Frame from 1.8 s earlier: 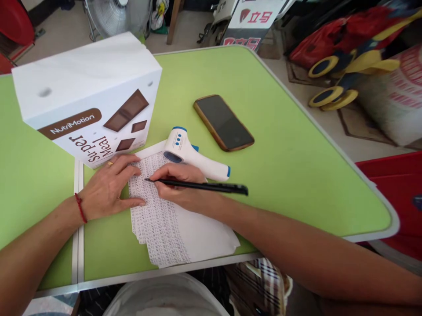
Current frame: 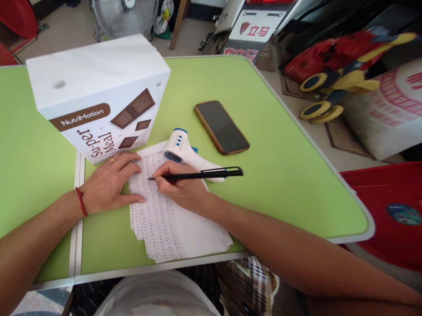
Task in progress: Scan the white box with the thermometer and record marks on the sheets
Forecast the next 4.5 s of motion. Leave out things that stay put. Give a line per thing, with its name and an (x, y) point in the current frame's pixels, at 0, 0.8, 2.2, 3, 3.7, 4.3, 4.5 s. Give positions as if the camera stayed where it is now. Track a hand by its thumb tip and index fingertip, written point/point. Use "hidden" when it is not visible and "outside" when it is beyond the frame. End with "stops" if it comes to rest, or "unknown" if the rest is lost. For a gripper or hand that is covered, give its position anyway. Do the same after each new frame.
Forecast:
black pen: (196, 176) (209, 179) (193, 187) (195, 181) (197, 181) (200, 179) (202, 204)
right hand: (159, 180)/(156, 183) (164, 177)/(161, 180) (156, 189)/(153, 194) (159, 188)/(157, 191) (160, 185)/(158, 188) (162, 184)/(161, 187) (166, 184)/(161, 190)

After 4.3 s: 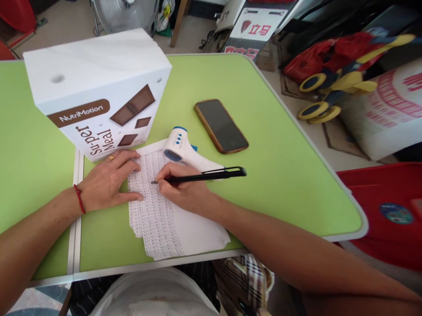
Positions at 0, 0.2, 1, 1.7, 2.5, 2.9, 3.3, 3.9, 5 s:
white NutriMotion box: (99, 94) (99, 94) (103, 108) (122, 117) (130, 125) stops
white and blue infrared thermometer: (189, 154) (189, 154) (189, 154) (190, 185) (165, 191) stops
black pen: (198, 177) (203, 204) (179, 247) stops
left hand: (146, 199)/(140, 173) (145, 199)/(139, 173) (106, 142)/(86, 104) (118, 155)/(106, 131) (126, 158)/(115, 137) (127, 159)/(121, 140) stops
right hand: (162, 182)/(160, 185) (165, 182)/(160, 189) (180, 159)/(183, 139) (168, 222)/(168, 198) (149, 210)/(151, 207) (147, 209)/(156, 216) (147, 211)/(144, 206) (146, 210)/(151, 215) (145, 211)/(152, 218)

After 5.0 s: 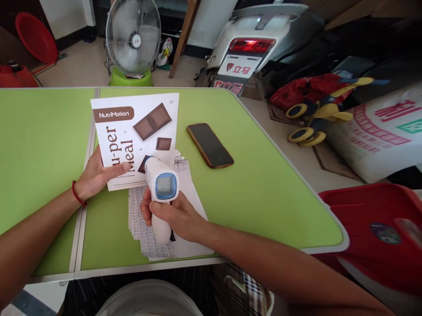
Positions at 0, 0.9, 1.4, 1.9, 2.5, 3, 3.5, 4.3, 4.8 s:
white NutriMotion box: (135, 140) (129, 133) (95, 113) (98, 113) (105, 115) (99, 115) (94, 114) stops
white and blue infrared thermometer: (162, 191) (163, 180) (179, 159) (180, 158) (186, 163) stops
black pen: (173, 237) (173, 237) (173, 237) (173, 237) (171, 197) (198, 184) (198, 174) (188, 188) (190, 186)
left hand: (134, 166)/(128, 151) (127, 163)/(117, 143) (107, 145)/(86, 122) (111, 152)/(95, 127) (117, 156)/(99, 130) unknown
right hand: (145, 207)/(151, 215) (149, 201)/(154, 191) (177, 169)/(184, 166) (175, 170)/(185, 161) (165, 182)/(150, 176) (169, 171)/(164, 171) (162, 179)/(160, 176) (157, 189)/(157, 191) (158, 189)/(158, 191)

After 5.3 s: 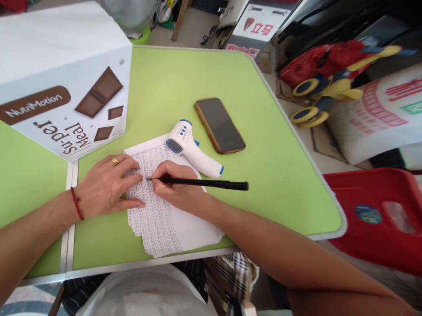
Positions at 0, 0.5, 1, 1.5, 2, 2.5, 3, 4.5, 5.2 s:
white NutriMotion box: (67, 83) (67, 83) (67, 83) (67, 83) (67, 83) (67, 83) (67, 83) (67, 83) (71, 97)
white and blue infrared thermometer: (190, 150) (190, 150) (190, 150) (190, 150) (190, 150) (190, 150) (190, 150) (183, 142) (182, 157)
black pen: (197, 183) (201, 180) (200, 181) (197, 190) (198, 189) (200, 186) (206, 184) (181, 209) (181, 209)
left hand: (144, 202)/(138, 181) (145, 203)/(137, 181) (144, 202)/(137, 180) (144, 201)/(137, 181) (144, 202)/(137, 181) (144, 203)/(137, 181) (144, 203)/(137, 180) (106, 150)/(1, 68) (74, 139)/(60, 105)
right hand: (157, 181)/(157, 184) (158, 180)/(158, 182) (158, 180)/(160, 183) (156, 189)/(156, 191) (157, 189)/(157, 191) (159, 187)/(160, 189) (161, 186)/(161, 189) (181, 155)/(184, 138) (167, 187)/(171, 158)

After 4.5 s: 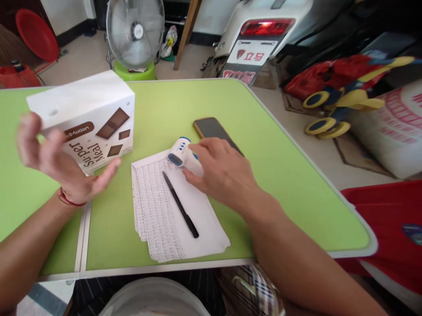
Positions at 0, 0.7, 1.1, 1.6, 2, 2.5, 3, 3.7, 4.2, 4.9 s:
white NutriMotion box: (89, 121) (95, 123) (130, 146) (131, 147) (132, 148) (133, 147) (133, 148) (134, 148) (133, 149) (84, 114)
white and blue infrared thermometer: (185, 156) (179, 167) (172, 205) (163, 201) (161, 204) (164, 204) (163, 206) (162, 206) (162, 206) (187, 154)
left hand: (120, 162)/(68, 116) (96, 154)/(87, 130) (121, 161)/(122, 148) (126, 162)/(126, 145) (125, 164)/(125, 146) (127, 164)/(127, 152) unknown
right hand: (184, 167)/(186, 152) (170, 193)/(173, 169) (152, 235)/(159, 226) (142, 232)/(151, 219) (143, 238)/(149, 220) (143, 234)/(150, 222) (142, 235)/(158, 227) (141, 235)/(154, 224) (142, 237)/(154, 223) (182, 166)/(191, 163)

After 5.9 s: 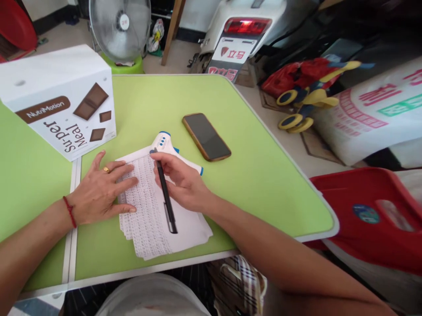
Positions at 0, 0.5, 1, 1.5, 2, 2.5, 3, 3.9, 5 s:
black pen: (166, 194) (190, 177) (182, 183) (183, 184) (184, 185) (185, 185) (185, 184) (184, 191) (188, 188)
right hand: (155, 178)/(149, 162) (152, 179)/(149, 176) (149, 184)/(150, 188) (151, 186)/(150, 189) (152, 187)/(153, 190) (152, 187)/(153, 190) (153, 184)/(154, 188) (150, 193)/(150, 196) (153, 190)/(155, 194)

